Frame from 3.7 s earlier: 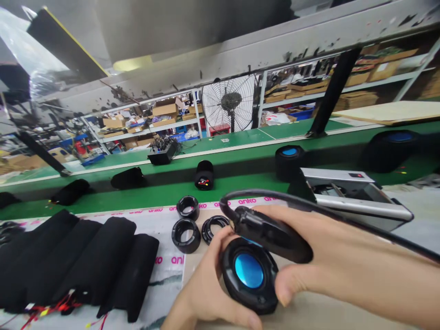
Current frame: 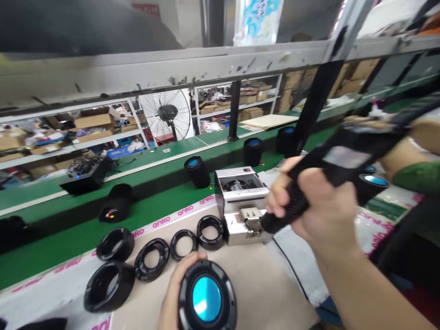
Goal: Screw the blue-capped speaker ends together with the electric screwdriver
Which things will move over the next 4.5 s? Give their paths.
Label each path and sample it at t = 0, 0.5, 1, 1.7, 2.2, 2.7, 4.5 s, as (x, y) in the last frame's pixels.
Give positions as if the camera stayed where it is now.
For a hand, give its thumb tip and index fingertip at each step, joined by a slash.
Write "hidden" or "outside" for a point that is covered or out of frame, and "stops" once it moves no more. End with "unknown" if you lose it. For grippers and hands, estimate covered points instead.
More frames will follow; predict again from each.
black electric screwdriver: (330, 170) (280, 177) (286, 179) hidden (218, 144) (332, 119) hidden
black speaker with blue cap: (207, 298) (220, 283) (221, 285) (224, 285) (223, 286) (224, 289) (222, 283)
left hand: (203, 280)/(200, 252) (208, 244)/(213, 245) (217, 244)/(220, 247) outside/(209, 248) outside/(206, 247) (213, 281)/(209, 254) outside/(215, 246)
right hand: (296, 166)/(286, 173) (250, 177)/(254, 193) (253, 180)/(261, 194) unknown

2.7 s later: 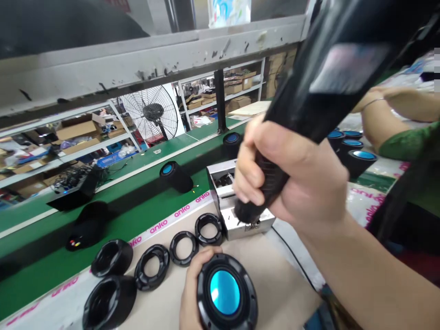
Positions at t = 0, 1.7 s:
left hand: (213, 287)/(207, 257) outside/(213, 248)

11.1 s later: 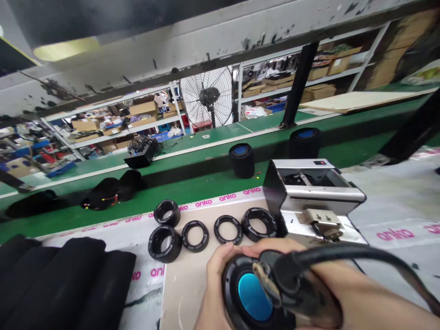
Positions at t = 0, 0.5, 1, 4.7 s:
black electric screwdriver: hidden (357, 269) outside hidden

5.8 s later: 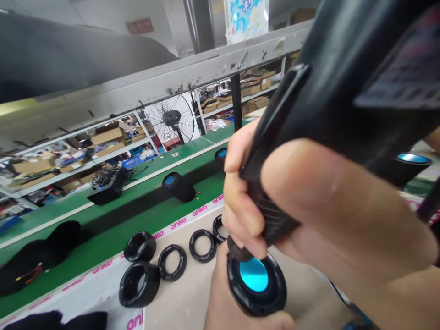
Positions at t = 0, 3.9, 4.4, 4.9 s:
black electric screwdriver: hidden (195, 252) (228, 261) (240, 266)
black speaker with blue cap: (254, 277) hidden hidden (221, 296)
black plastic end ring: hidden hidden outside (227, 327)

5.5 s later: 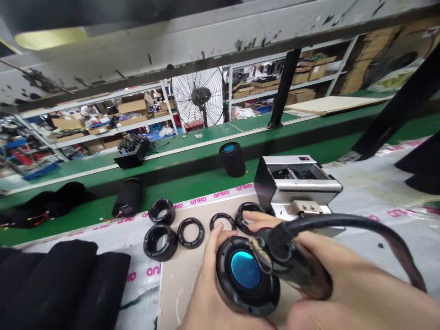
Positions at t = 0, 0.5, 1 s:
black electric screwdriver: (294, 263) (277, 268) (308, 234)
left hand: outside/(222, 225) outside/(221, 230) (269, 307)/(227, 237)
right hand: (287, 329)/(246, 236) (279, 301)/(247, 243) (274, 249)/(268, 208)

